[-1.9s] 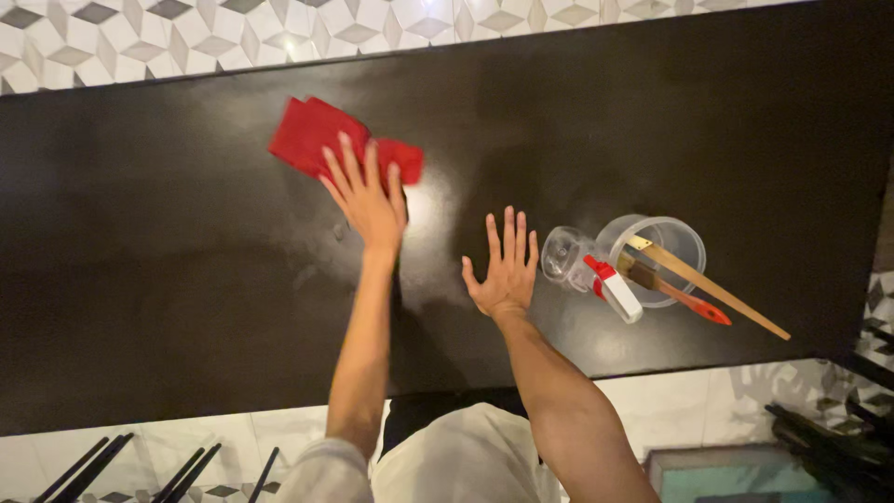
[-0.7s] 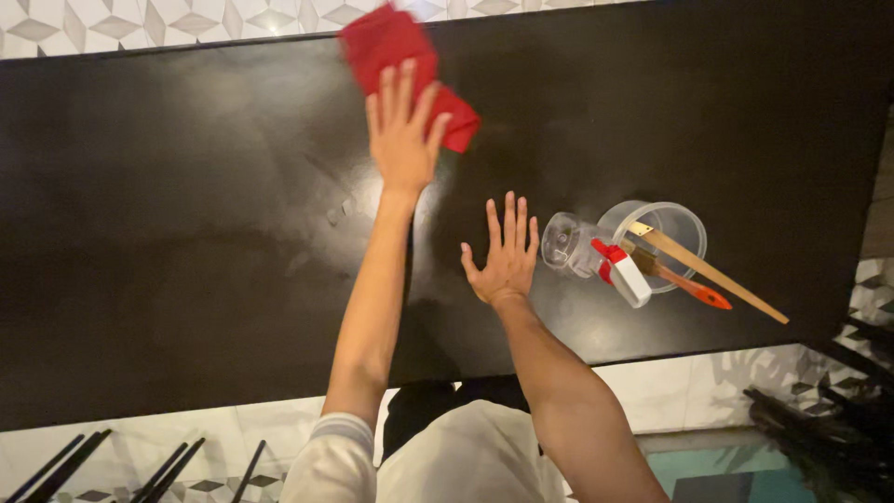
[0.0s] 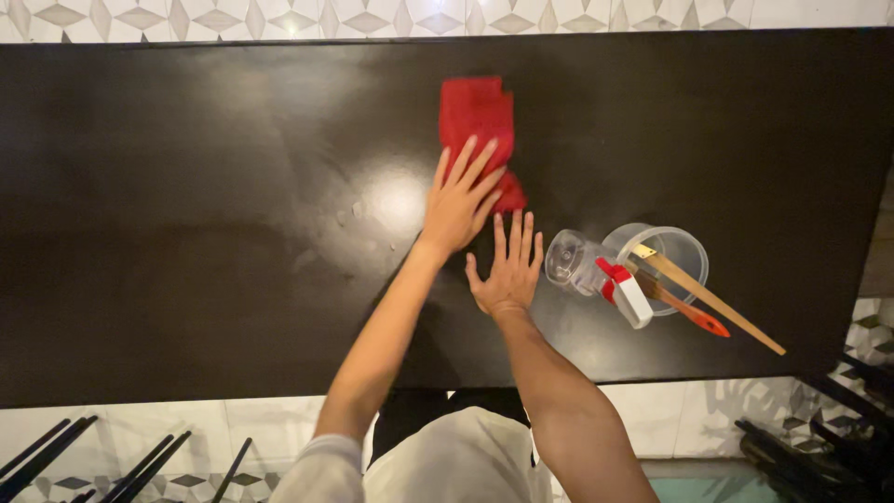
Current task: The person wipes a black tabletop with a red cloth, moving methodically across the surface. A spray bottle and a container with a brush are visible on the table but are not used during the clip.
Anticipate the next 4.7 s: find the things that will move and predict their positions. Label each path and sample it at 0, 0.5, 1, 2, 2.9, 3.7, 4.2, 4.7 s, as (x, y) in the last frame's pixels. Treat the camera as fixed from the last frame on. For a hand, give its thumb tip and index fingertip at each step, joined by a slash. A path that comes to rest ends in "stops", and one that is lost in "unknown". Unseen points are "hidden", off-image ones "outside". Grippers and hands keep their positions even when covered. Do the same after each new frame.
red cloth: (479, 140) (447, 115) (429, 84) (478, 119) (417, 152) (432, 112) (432, 143) (462, 184)
left hand: (497, 194)/(501, 167) (480, 157)/(483, 125) (475, 113)/(472, 80) (499, 159)/(501, 125) (460, 179)/(448, 152) (478, 130)/(467, 102) (445, 185)/(448, 161) (472, 236)/(475, 213)

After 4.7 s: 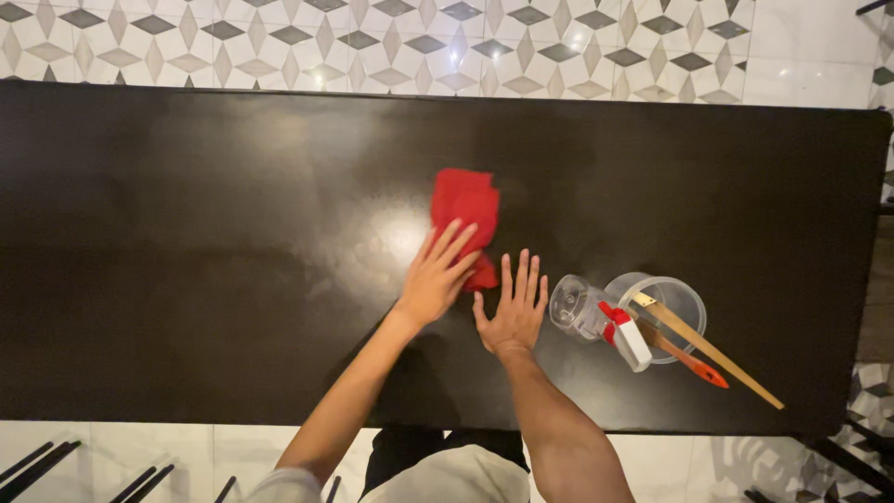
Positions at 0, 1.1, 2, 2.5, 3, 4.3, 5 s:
red cloth: (465, 225) (468, 198) (430, 144) (514, 190) (506, 200) (427, 172) (443, 153)
left hand: (471, 274)/(476, 253) (499, 235)/(499, 211) (462, 177)/(454, 159) (509, 244)/(516, 213) (385, 287)/(373, 255) stops
right hand: (479, 292)/(509, 253) (476, 296)/(507, 256) (475, 296)/(508, 256) (471, 293)/(507, 259) (483, 292)/(509, 266) (420, 208)/(413, 165) (457, 183)/(445, 141)

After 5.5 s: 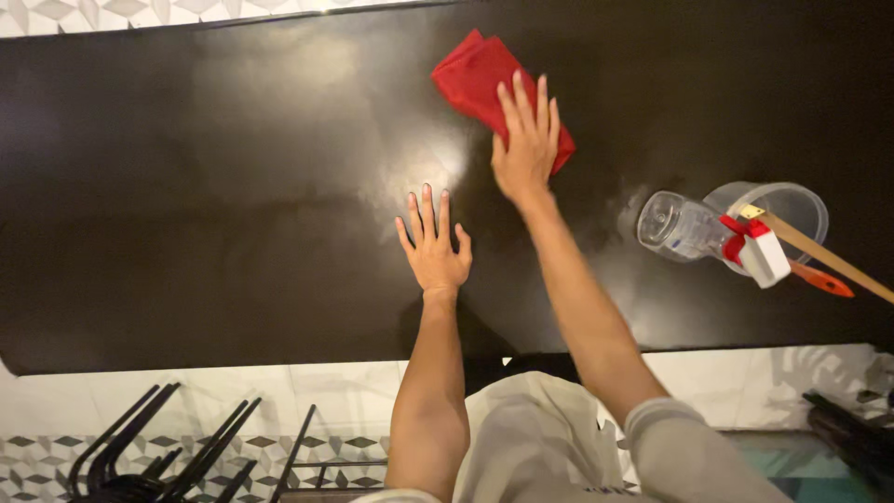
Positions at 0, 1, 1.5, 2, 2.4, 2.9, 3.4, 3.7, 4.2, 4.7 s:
red cloth: (500, 101) (529, 222) (509, 235) (521, 237) (523, 237) (512, 226) (542, 219) (644, 226) (678, 234) (684, 226)
clear spray bottle with red and white trigger: (710, 236) (710, 236) (710, 236) (695, 239) (734, 286) (822, 395) (833, 402) (823, 412) (794, 408) (777, 404)
left hand: (456, 227)/(442, 192) (524, 246)/(521, 227) (513, 239)/(508, 219) (516, 242)/(484, 221) (560, 259)/(530, 226) (527, 232)/(517, 209) (535, 220)/(532, 195) (637, 236)/(630, 202) (663, 243)/(672, 206) (660, 230)/(664, 190)
right hand: (499, 134)/(505, 83) (545, 269)/(554, 244) (665, 255)/(697, 233) (651, 219)/(693, 180) (686, 255)/(725, 223) (762, 338)/(799, 321) (770, 341)/(822, 318) (756, 347)/(799, 326) (736, 353)/(747, 325) (719, 356)/(731, 328)

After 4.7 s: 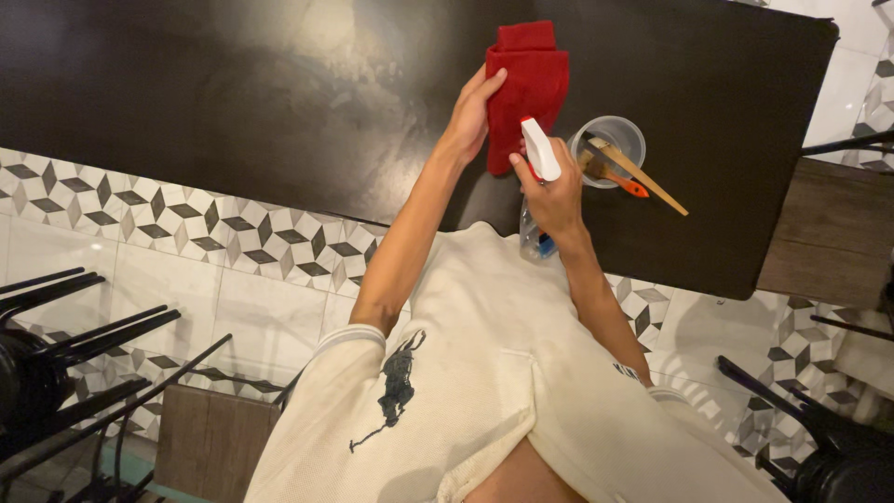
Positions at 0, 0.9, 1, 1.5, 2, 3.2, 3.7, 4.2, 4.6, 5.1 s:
red cloth: (527, 92) (480, 107) (466, 117) (435, 153) (436, 158) (469, 174) (423, 158) (482, 164) (390, 153) (485, 139)
clear spray bottle with red and white trigger: (538, 187) (560, 164) (566, 146) (616, 76) (608, 82) (592, 99) stops
left hand: (501, 72)/(513, 51) (460, 91)/(466, 69) (447, 101)/(453, 79) (418, 141)/(421, 122) (418, 144)/(419, 125) (482, 208)/(497, 180) (436, 187)/(432, 155) (481, 192)/(498, 168) (411, 169)/(398, 143) (486, 167)/(499, 141)
right hand: (512, 158)/(525, 139) (552, 144)/(570, 126) (563, 127)/(581, 112) (620, 64)/(648, 54) (607, 73)/(637, 48) (531, 223)/(541, 191) stops

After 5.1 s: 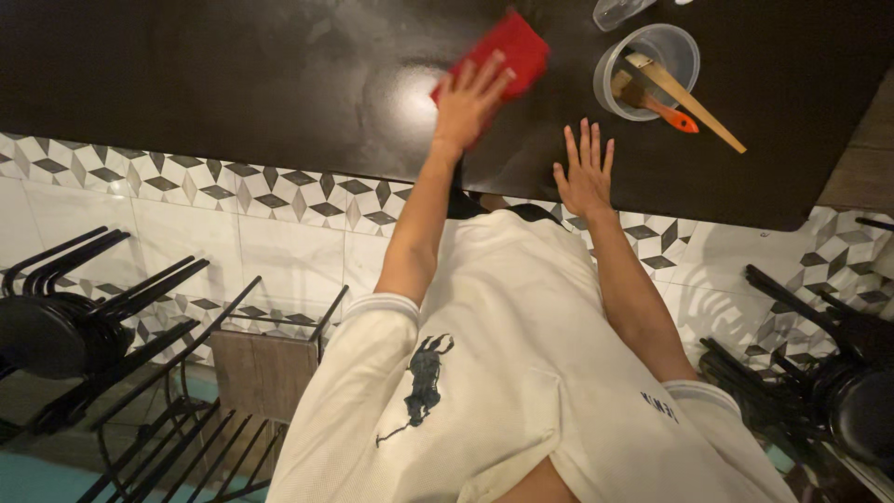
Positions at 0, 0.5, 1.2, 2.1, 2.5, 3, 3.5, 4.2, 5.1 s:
red cloth: (493, 67) (497, 140) (495, 135) (524, 103) (520, 114) (477, 69) (489, 105) (501, 95) (501, 100)
left hand: (497, 102)/(511, 69) (503, 165)/(515, 133) (514, 157)/(513, 130) (383, 116)/(367, 78) (385, 115)/(368, 72) (379, 116)/(364, 74) (381, 106)/(365, 61) (375, 99)/(364, 62) (373, 91)/(362, 62)
right hand: (555, 166)/(570, 126) (554, 164)/(569, 123) (558, 167)/(570, 125) (484, 119)/(518, 72) (484, 128)/(516, 91) (450, 93)/(449, 48) (449, 121)/(471, 82) (468, 112)/(477, 76) (467, 119)/(470, 85)

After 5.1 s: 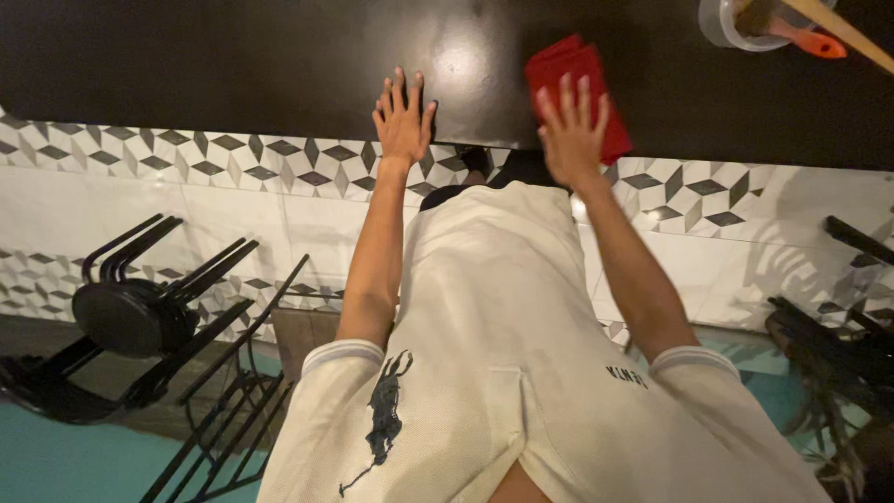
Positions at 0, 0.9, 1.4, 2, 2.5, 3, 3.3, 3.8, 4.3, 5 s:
red cloth: (577, 101) (606, 78) (574, 0) (599, 92) (558, 31) (606, 54) (555, 40) (612, 69) (592, 85) (584, 113)
left hand: (432, 104)/(417, 73) (430, 112)/(411, 81) (430, 112)/(413, 83) (429, 111)/(412, 79) (430, 118)/(414, 85) (429, 116)/(412, 83) (430, 117)/(412, 81) (431, 115)/(413, 78) (435, 109)/(416, 68) (629, 147)/(609, 90)
right hand: (538, 126)/(541, 87) (567, 102)/(585, 61) (552, 32)/outside (575, 115)/(593, 77) (515, 51)/(542, 9) (579, 79)/(593, 36) (522, 65)/(538, 17) (584, 98)/(598, 54) (562, 109)/(574, 77) (684, 123)/(750, 72)

